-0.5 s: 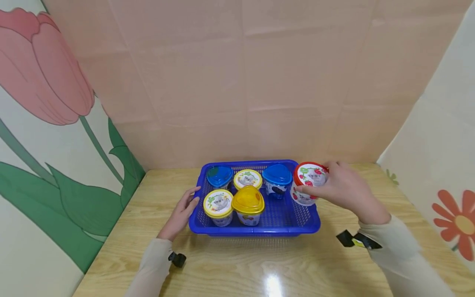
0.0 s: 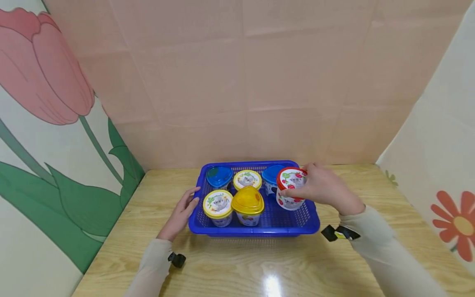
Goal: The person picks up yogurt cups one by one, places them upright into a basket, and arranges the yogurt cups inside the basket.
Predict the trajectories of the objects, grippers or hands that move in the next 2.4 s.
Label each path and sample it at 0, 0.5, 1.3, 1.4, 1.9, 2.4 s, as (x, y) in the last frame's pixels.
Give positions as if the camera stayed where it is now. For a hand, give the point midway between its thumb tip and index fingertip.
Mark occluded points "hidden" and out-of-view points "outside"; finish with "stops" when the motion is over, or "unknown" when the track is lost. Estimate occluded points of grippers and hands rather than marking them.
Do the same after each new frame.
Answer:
red-lidded strawberry yogurt cup: (291, 187) (281, 193) (277, 201) (277, 202) (278, 205) (280, 207)
right hand: (302, 183) (291, 191) (286, 198) (286, 200) (286, 204) (287, 204)

